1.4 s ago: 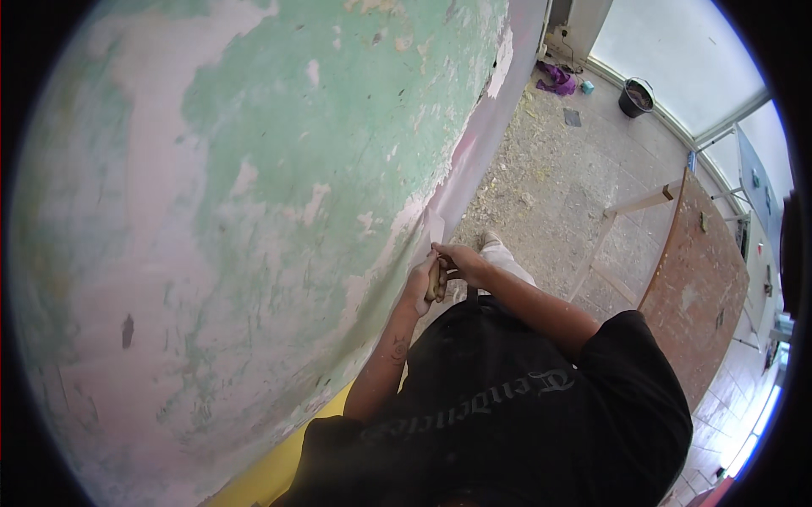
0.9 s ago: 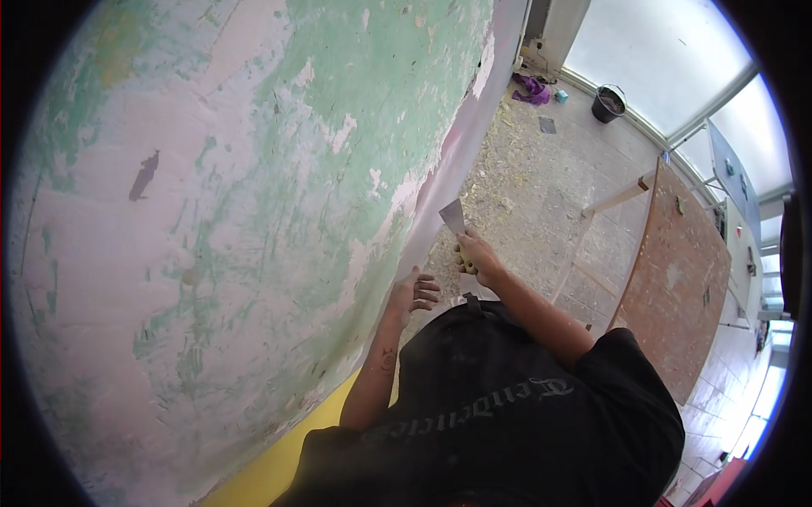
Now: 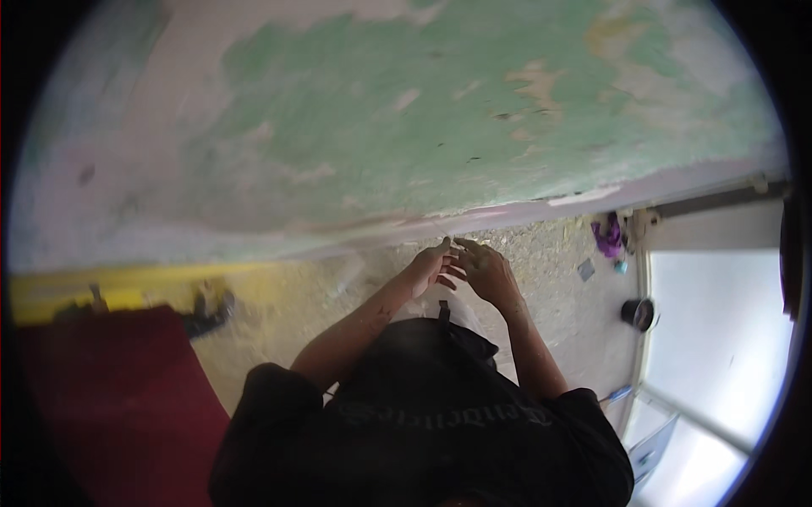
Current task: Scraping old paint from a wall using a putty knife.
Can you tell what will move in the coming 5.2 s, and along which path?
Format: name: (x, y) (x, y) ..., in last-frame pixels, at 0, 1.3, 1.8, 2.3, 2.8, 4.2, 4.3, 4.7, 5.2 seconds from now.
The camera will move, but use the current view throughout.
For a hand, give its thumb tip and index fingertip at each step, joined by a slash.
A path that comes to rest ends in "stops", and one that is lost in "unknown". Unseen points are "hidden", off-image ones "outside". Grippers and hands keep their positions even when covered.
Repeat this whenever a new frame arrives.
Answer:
putty knife with yellowish handle: (457, 248) (481, 212) (469, 213) (461, 211) (445, 215) (431, 220) (435, 222) (443, 217) (428, 216)
left hand: (449, 236)/(465, 257) (478, 211)/(505, 200) (462, 210)/(484, 200) (451, 210)/(471, 193) (444, 212)/(466, 201) (427, 213)/(447, 203) (433, 211)/(454, 204) (438, 207)/(462, 199) (423, 207)/(445, 191)
right hand: (466, 257)/(460, 244) (506, 223)/(484, 211) (486, 228)/(467, 216) (470, 227)/(449, 218) (466, 234)/(444, 219) (457, 235)/(433, 217) (460, 238)/(435, 220) (473, 238)/(446, 218) (453, 235)/(428, 218)

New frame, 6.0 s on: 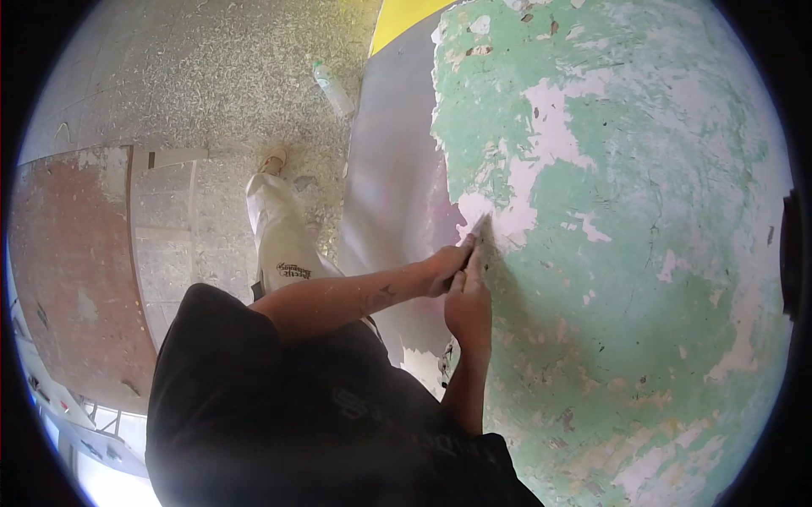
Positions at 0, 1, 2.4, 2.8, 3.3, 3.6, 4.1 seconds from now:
putty knife with yellowish handle: (472, 242) (471, 244) (466, 235) (464, 232) (422, 263) (386, 268) (336, 280)
left hand: (470, 233)/(480, 261) (471, 237)/(481, 266) (463, 226)/(474, 253) (462, 215)/(473, 242) (425, 245)/(430, 270) (381, 247)/(373, 263) (358, 235)/(346, 244)
right hand: (463, 268)/(477, 243) (466, 269)/(478, 247) (455, 251)/(469, 223) (460, 253)/(475, 232) (417, 292)/(430, 265) (376, 296)/(390, 274) (325, 290)/(347, 269)

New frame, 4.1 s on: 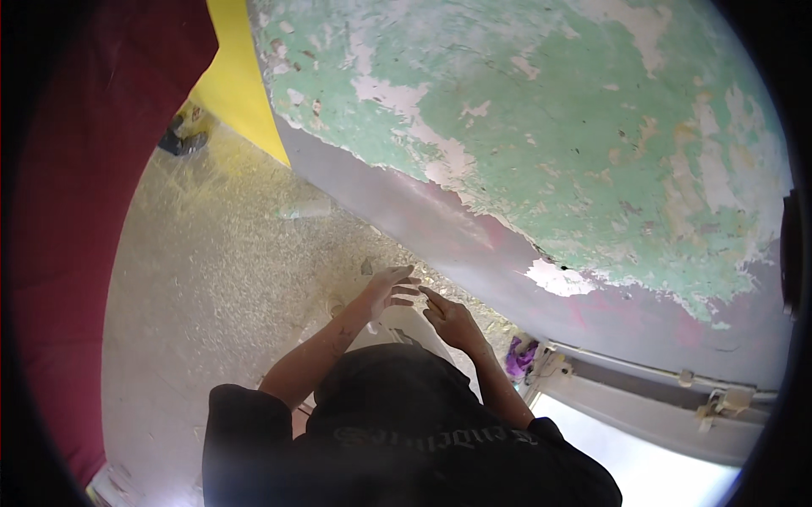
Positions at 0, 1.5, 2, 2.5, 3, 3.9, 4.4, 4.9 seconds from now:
putty knife with yellowish handle: (428, 298) (365, 215) (402, 215) (406, 195) (412, 186) (405, 183) (432, 201) (414, 203)
left hand: (410, 266)/(413, 274) (355, 168)/(361, 195) (322, 160)/(326, 167) (353, 154)/(351, 164) (322, 146)/(316, 155) (343, 148)/(339, 157) (327, 145)/(324, 154) (340, 141)/(337, 150)
right hand: (428, 309)/(427, 286) (367, 221)/(373, 210) (408, 221)/(397, 219) (406, 193)/(415, 196) (410, 184)/(423, 190) (403, 178)/(417, 184) (423, 193)/(432, 197) (410, 200)/(420, 204)

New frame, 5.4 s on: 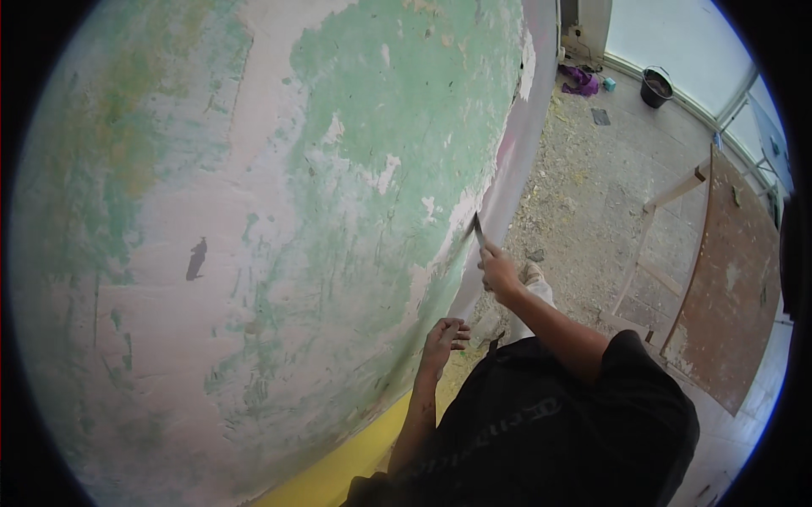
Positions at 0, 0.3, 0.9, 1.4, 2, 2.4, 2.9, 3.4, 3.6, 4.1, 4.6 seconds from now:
putty knife with yellowish handle: (482, 242) (491, 237) (486, 241) (492, 246) (555, 283) (564, 275) (593, 179) (591, 122) (595, 90) (594, 88) (627, 133)
right hand: (485, 243)/(483, 232) (492, 239)/(490, 229) (490, 251)/(484, 240) (490, 250)/(485, 237) (553, 294)/(552, 280) (567, 292)/(565, 263) (655, 195)/(651, 179) (652, 131)/(643, 123) (656, 108)/(646, 102) (640, 77)/(627, 77) (634, 76)/(620, 79)

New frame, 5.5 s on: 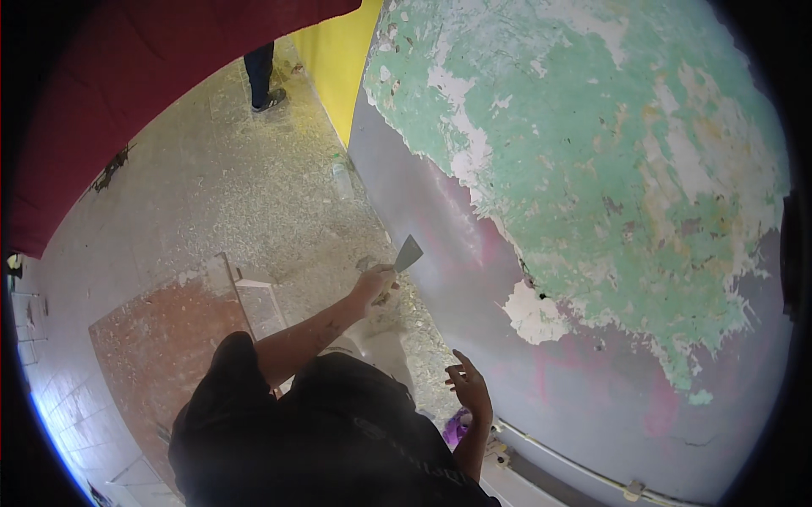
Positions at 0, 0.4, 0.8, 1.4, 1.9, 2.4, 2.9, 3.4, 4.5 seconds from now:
putty knife with yellowish handle: (396, 269) (416, 229) (428, 171) (447, 156) (444, 154) (456, 152) (455, 148) (446, 154) (446, 152)
left hand: (392, 273)/(397, 267) (416, 234)/(409, 225) (429, 183)/(417, 175) (448, 154)/(437, 147) (451, 147)/(438, 141) (462, 149)/(448, 139) (462, 148)/(448, 136) (455, 152)/(438, 141) (454, 148)/(437, 144)
right hand: (451, 368)/(456, 351) (473, 329)/(474, 311) (488, 317)/(489, 302) (477, 302)/(480, 291) (488, 308)/(492, 297) (493, 314)/(496, 302) (485, 319)/(489, 307) (479, 318)/(483, 306) (480, 324)/(484, 312)

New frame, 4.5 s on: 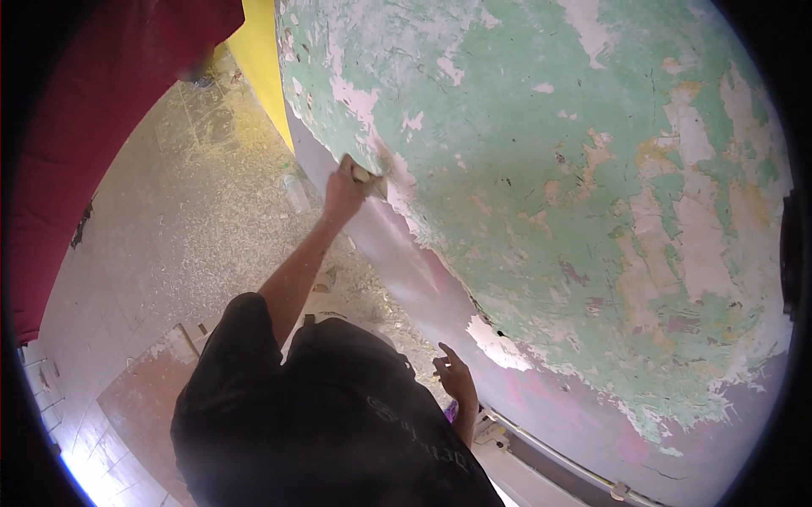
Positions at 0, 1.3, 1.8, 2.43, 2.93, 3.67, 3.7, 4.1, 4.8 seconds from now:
putty knife with yellowish handle: (369, 181) (355, 179) (359, 188) (346, 170) (363, 182) (367, 184) (364, 183) (368, 188) (397, 240)
left hand: (379, 173)/(357, 172) (326, 156)/(332, 175) (333, 160)/(338, 174) (314, 148)/(318, 164) (340, 157)/(344, 170) (344, 155)/(346, 171) (341, 155)/(343, 170) (340, 157)/(344, 172) (384, 213)/(383, 225)

